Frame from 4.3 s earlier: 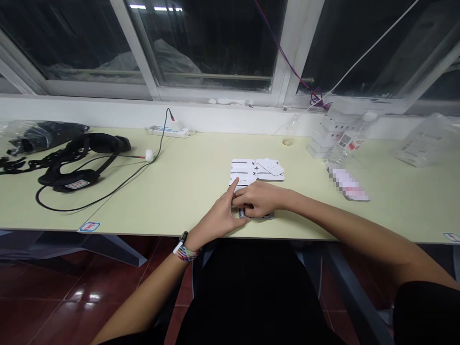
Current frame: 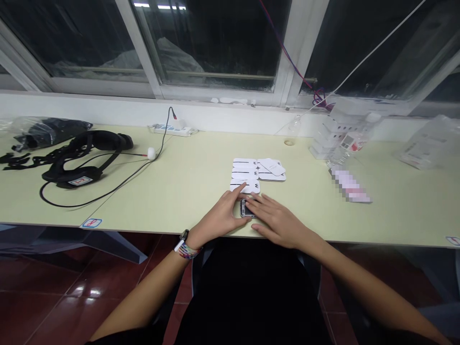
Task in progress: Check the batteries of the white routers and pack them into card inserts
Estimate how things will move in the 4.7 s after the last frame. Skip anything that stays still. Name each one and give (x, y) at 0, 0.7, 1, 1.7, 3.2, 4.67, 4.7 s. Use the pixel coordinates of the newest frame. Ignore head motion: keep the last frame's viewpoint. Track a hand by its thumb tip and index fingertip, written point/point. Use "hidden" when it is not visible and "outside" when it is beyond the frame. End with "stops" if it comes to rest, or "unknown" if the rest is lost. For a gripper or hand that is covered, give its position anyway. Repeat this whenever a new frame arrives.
white router: (250, 208) (258, 208) (257, 212) (257, 209) (254, 209) (261, 173) (264, 169)
white router back cover: (272, 168) (271, 167) (260, 204) (257, 207) (253, 206) hidden hidden
left hand: (248, 217)/(249, 182) (248, 216)/(251, 187) (248, 218)/(249, 182) (248, 216)/(256, 198) (245, 223)/(242, 181) (241, 199)/(245, 187) (241, 199)/(245, 186)
right hand: (252, 227)/(241, 204) (276, 169)/(273, 169) (265, 203)/(258, 197) (268, 216)/(260, 206) (243, 224)/(251, 188) (263, 182)/(255, 166) (264, 177)/(258, 161)

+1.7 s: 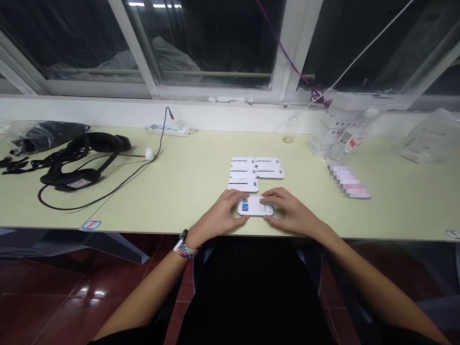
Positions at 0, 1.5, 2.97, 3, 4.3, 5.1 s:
white router: (255, 208) (252, 207) (259, 171) (263, 167) (265, 154) (265, 162)
white router: (270, 172) (270, 172) hidden hidden (266, 173) (266, 186)
white router: (268, 162) (268, 162) hidden hidden (264, 162) (263, 174)
left hand: (247, 214)/(255, 197) (244, 222)/(240, 180) (240, 197)/(243, 186) (240, 198)/(244, 184) (242, 204)/(247, 189) (242, 205)/(247, 189)
right hand: (267, 214)/(259, 204) (242, 223)/(248, 187) (261, 180)/(253, 164) (262, 176)/(256, 159) (259, 162)/(258, 157) (262, 172)/(259, 165)

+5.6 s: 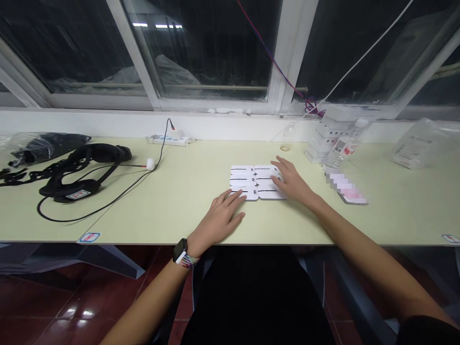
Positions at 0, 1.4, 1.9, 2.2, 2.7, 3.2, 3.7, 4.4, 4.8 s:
white router: (271, 193) (258, 217) (258, 218) (258, 218) (257, 218) (256, 217) (258, 218) (257, 222) (258, 217)
white router back cover: hidden (260, 215) (260, 216) (259, 216) (256, 216) (256, 215) (259, 216) (256, 213) (272, 172)
left hand: (243, 213)/(247, 197) (249, 225)/(253, 208) (247, 225)/(254, 205) (247, 225)/(253, 204) (247, 225)/(254, 201) (247, 225)/(254, 201) (246, 226)/(251, 197) stops
right hand: (271, 177)/(269, 164) (281, 224)/(269, 221) (278, 221)/(274, 223) (277, 220)/(274, 224) (275, 220)/(266, 225) (272, 220)/(264, 225) (270, 225)/(258, 208) (269, 220)/(268, 218) (283, 168)/(278, 172)

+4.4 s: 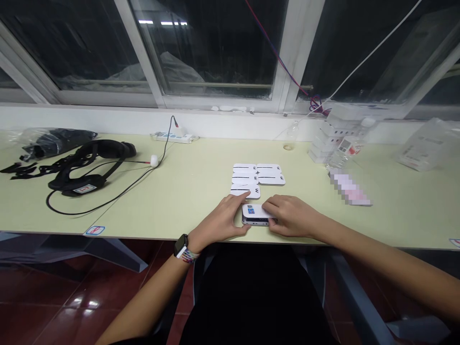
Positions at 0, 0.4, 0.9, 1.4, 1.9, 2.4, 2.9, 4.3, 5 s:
white router back cover: (258, 211) (274, 171) stops
black battery: (257, 219) (257, 219) (257, 219) (253, 214) (253, 215) (259, 214) (268, 208) (288, 213) (288, 212)
right hand: (271, 219)/(270, 217) (286, 167)/(281, 171) (264, 195)/(260, 197) (253, 213)/(254, 217) (254, 215)/(255, 215) (255, 209)/(247, 209) (265, 214)/(263, 205) (298, 218)/(295, 206) (297, 217)/(295, 205)

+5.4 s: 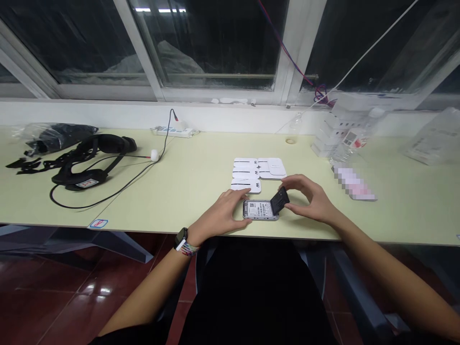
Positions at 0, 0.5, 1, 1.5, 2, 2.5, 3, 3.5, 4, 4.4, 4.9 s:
white router back cover: (276, 167) (276, 167) (276, 167) (276, 167) (273, 168) (262, 207) (260, 208) (259, 207) (262, 202) hidden hidden
black battery: (280, 200) (264, 201) (259, 208) (253, 209) (261, 210) hidden hidden hidden hidden hidden hidden
left hand: (249, 220)/(254, 190) (250, 220)/(255, 189) (251, 220)/(253, 187) (251, 220)/(252, 187) (252, 219)/(255, 201) (247, 220)/(248, 183) (249, 219)/(251, 201) (248, 215)/(253, 200) (248, 208)/(256, 197) (252, 210)/(254, 203) (255, 212)/(256, 198)
right hand: (283, 205)/(282, 183) (263, 211)/(252, 194) (256, 211)/(259, 212) (254, 232)/(245, 205) (271, 182)/(271, 179) (269, 194)/(265, 190) (266, 200)/(268, 202) (274, 220)/(264, 204) (275, 208)/(271, 190) (274, 208)/(272, 202) (265, 222)/(258, 204)

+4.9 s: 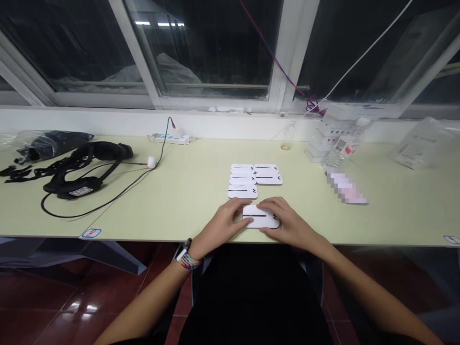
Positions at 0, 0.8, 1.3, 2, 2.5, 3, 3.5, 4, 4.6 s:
white router: (266, 168) (266, 168) (266, 168) (264, 173) (264, 178) (264, 182) (263, 181) (270, 178) (270, 178)
white router: (261, 217) (266, 164) (265, 160) (264, 163) (263, 165) (263, 168) (263, 169) (267, 169) (267, 169)
white router: (269, 179) (269, 179) (269, 179) (267, 184) (267, 189) (267, 193) (267, 193) (275, 190) (275, 190)
white router: (243, 192) (243, 192) (243, 192) (243, 192) (243, 192) (243, 192) (243, 192) (242, 192) (242, 210)
left hand: (253, 218)/(254, 204) (238, 214)/(253, 205) (238, 215)/(252, 205) (239, 214)/(253, 205) (239, 215)/(253, 205) (240, 214)/(254, 205) (240, 214)/(253, 205) (235, 207)/(241, 193) (241, 205)/(241, 188)
right hand: (263, 228)/(256, 210) (267, 168)/(263, 164) (269, 160)/(262, 154) (261, 168)/(259, 162) unknown

